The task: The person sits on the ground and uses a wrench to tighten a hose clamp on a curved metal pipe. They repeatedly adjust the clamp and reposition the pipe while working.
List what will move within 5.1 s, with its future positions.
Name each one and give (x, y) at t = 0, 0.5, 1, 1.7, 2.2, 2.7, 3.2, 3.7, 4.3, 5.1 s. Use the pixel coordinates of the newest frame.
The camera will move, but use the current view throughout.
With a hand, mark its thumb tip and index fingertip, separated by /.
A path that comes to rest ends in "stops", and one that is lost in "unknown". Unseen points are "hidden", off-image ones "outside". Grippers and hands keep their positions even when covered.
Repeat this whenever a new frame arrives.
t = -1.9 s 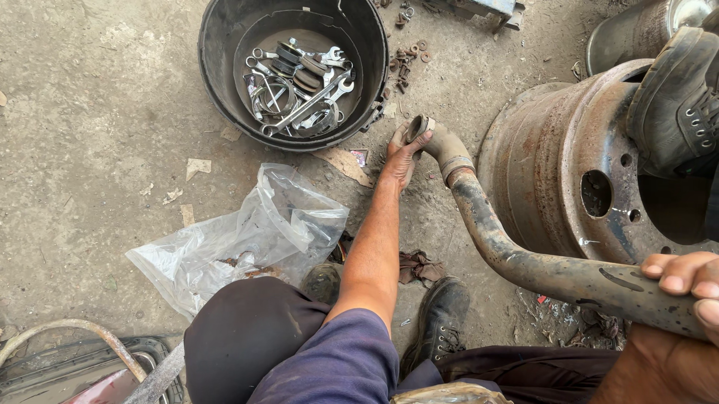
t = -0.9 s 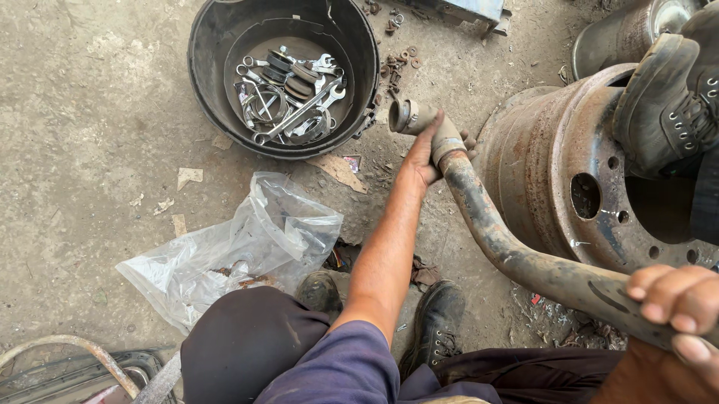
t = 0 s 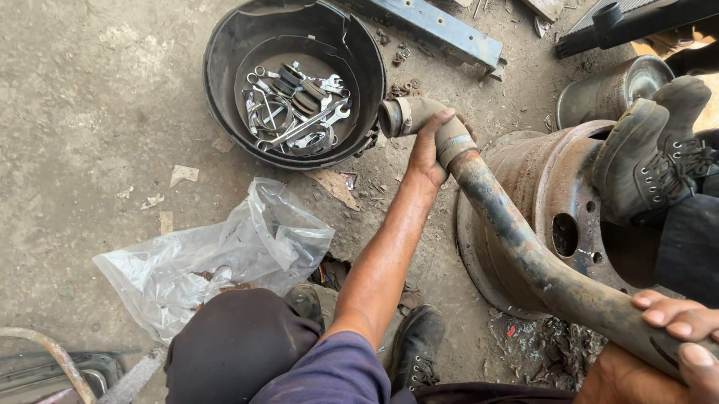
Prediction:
curved metal pipe with clamped rubber elbow hose: (526, 254) (531, 256) (549, 250) (548, 251) (545, 249) (542, 253) (532, 251) (524, 243) (518, 254) (529, 255)
left hand: (452, 114)/(459, 116) (445, 119)/(457, 121) (487, 119)/(495, 119) (477, 116)/(489, 121) (453, 112)/(493, 124) (459, 116)/(498, 130) (453, 116)/(484, 134) (436, 117)/(490, 132) (455, 136)/(442, 134) (426, 134)/(417, 129)
right hand: (669, 335)/(680, 341) (681, 332)/(691, 337) (696, 335)/(709, 339) (694, 330)/(709, 333) (690, 326)/(705, 326) (705, 320)/outside (693, 314)/(711, 307) (686, 303)/(668, 301) (657, 295)/(645, 293) (658, 292)/(654, 292)

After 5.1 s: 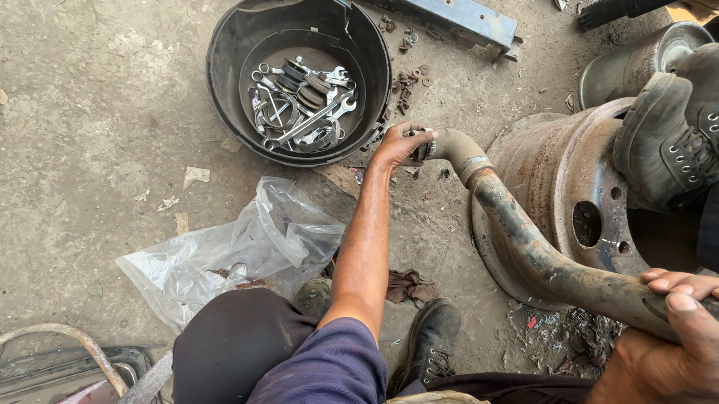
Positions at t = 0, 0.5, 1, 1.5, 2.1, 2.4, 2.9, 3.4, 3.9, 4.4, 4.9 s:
curved metal pipe with clamped rubber elbow hose: (544, 264) (547, 259) (546, 256) (548, 257) (541, 261) (540, 262) (545, 284) (553, 287) (549, 287) (554, 294) (541, 319)
left hand: (433, 136)/(425, 131) (432, 141)/(424, 133) (433, 153)/(427, 123) (433, 159)/(428, 124) (431, 167)/(431, 126) (435, 166)/(436, 125) (427, 192)/(423, 166) (419, 201)/(418, 189) (424, 195)/(432, 155) (431, 182)/(447, 160) (438, 213)/(434, 179)
right hand: (688, 310)/(684, 309) (683, 305)/(685, 304) (681, 306)/(689, 306) (669, 307)/(682, 309) (658, 307)/(678, 309) (649, 305)/(671, 307) (658, 314)/(689, 317) (672, 330)/(699, 331) (643, 331)/(677, 334) (628, 347)/(668, 347) (666, 344)/(704, 352)

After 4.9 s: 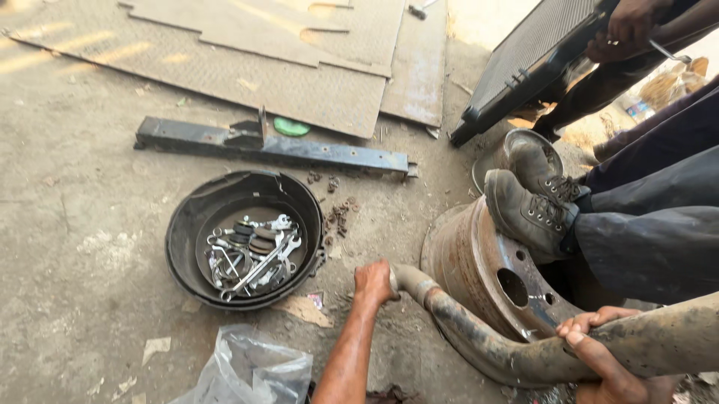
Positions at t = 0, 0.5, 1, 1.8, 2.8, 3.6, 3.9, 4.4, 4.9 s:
curved metal pipe with clamped rubber elbow hose: (508, 359) (514, 357) (507, 358) (496, 340) (435, 318) (397, 287) (392, 290) (392, 279) (390, 279)
left hand: (398, 298)/(383, 270) (381, 299)/(380, 284) (380, 290)/(381, 274) (390, 294)/(407, 269) (317, 321)/(339, 285) (294, 346)/(302, 300) (287, 353)/(289, 305) (308, 383)/(316, 356) (336, 380)/(342, 358)
right hand: (577, 334)/(599, 327) (562, 351)/(585, 328) (548, 339)/(566, 317) (554, 320)/(572, 311) (517, 278)/(510, 282) (429, 197)/(425, 199) (424, 203)/(420, 200) (407, 196)/(406, 198) (401, 205)/(391, 208)

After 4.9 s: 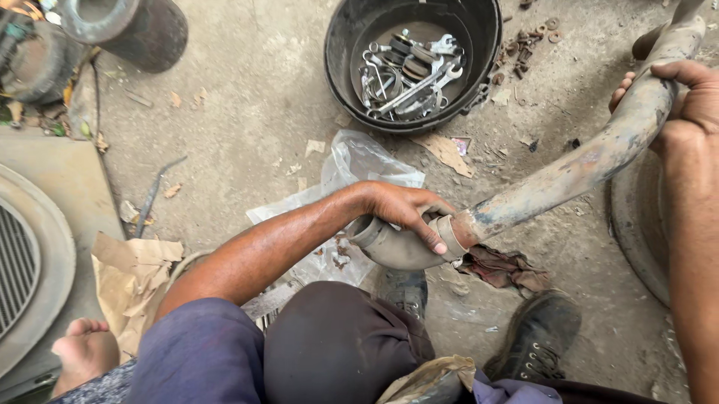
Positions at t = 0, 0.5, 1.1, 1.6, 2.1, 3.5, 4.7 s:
curved metal pipe with clamped rubber elbow hose: (567, 177) (563, 152) (549, 129) (507, 114) (510, 118) (496, 142) (477, 96)
left hand: (440, 254)/(461, 238) (444, 248)/(460, 234) (457, 248)/(480, 236) (446, 244)/(488, 237) (439, 250)/(485, 244) (452, 257)/(492, 257) (474, 158)/(506, 172)
right hand: (654, 68)/(633, 71) (634, 62)/(617, 65) (605, 31)/(638, 27) (407, 87)/(375, 66) (438, 69)/(428, 60) (379, 76)/(385, 77) (599, 156)/(585, 161)

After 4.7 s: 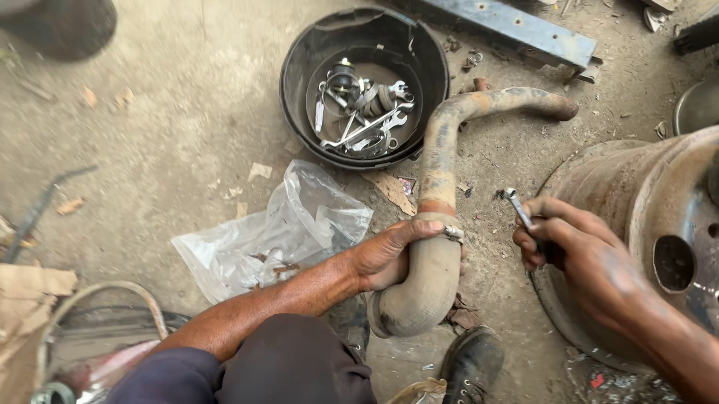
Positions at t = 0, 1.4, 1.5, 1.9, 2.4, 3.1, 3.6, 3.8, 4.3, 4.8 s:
curved metal pipe with clamped rubber elbow hose: (439, 163) (589, 232) (588, 230) (579, 244) (562, 257) (556, 253) (561, 251) (562, 254) (563, 249) (577, 259)
small steel wrench: (522, 215) (574, 258) (572, 259) (562, 269) (545, 269) (527, 271) (525, 271) (522, 271) (523, 263) (548, 262)
left hand: (435, 223)/(459, 234) (493, 308)/(482, 279) (486, 309)/(479, 282) (470, 307)/(463, 283) (458, 298)/(447, 287) (447, 314)/(440, 267) (447, 301)/(429, 269) (446, 300)/(431, 265) (430, 300)/(427, 254) (431, 284)/(457, 186)
right hand: (536, 229)/(524, 231) (525, 249)/(542, 264) (523, 252)/(539, 267) (519, 255)/(525, 271) (500, 263)/(511, 274) (491, 261)/(497, 276) (491, 259)/(495, 278) (488, 258)/(492, 278) (489, 251)/(493, 265) (511, 248)/(513, 267)

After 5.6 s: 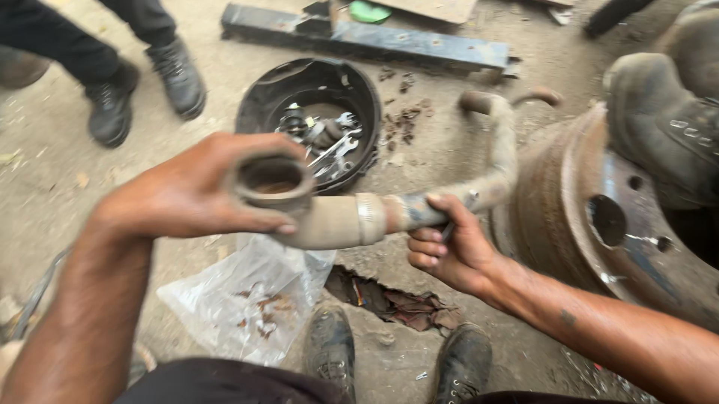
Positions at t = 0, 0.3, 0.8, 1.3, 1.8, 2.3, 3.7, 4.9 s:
curved metal pipe with clamped rubber elbow hose: (472, 195) (452, 213) (461, 216) (476, 229) (452, 249) (452, 249) (465, 248) (470, 229)
small steel wrench: (455, 222) (436, 250) (451, 242) (443, 257) (424, 276) (419, 279) (471, 262) (487, 232)
left hand: (291, 240)/(309, 188) (384, 292)/(410, 226) (421, 326)/(465, 241) (416, 319)/(444, 236) (393, 255)/(390, 279) (384, 267)/(383, 282) (383, 275)/(381, 294) (399, 305)/(394, 300)
right hand: (431, 198)/(433, 223) (422, 221)/(419, 253) (433, 242)/(429, 264) (424, 249)/(430, 273) (401, 282)/(412, 299) (396, 284)/(407, 304) (436, 256)/(446, 270) (445, 233)/(462, 248)

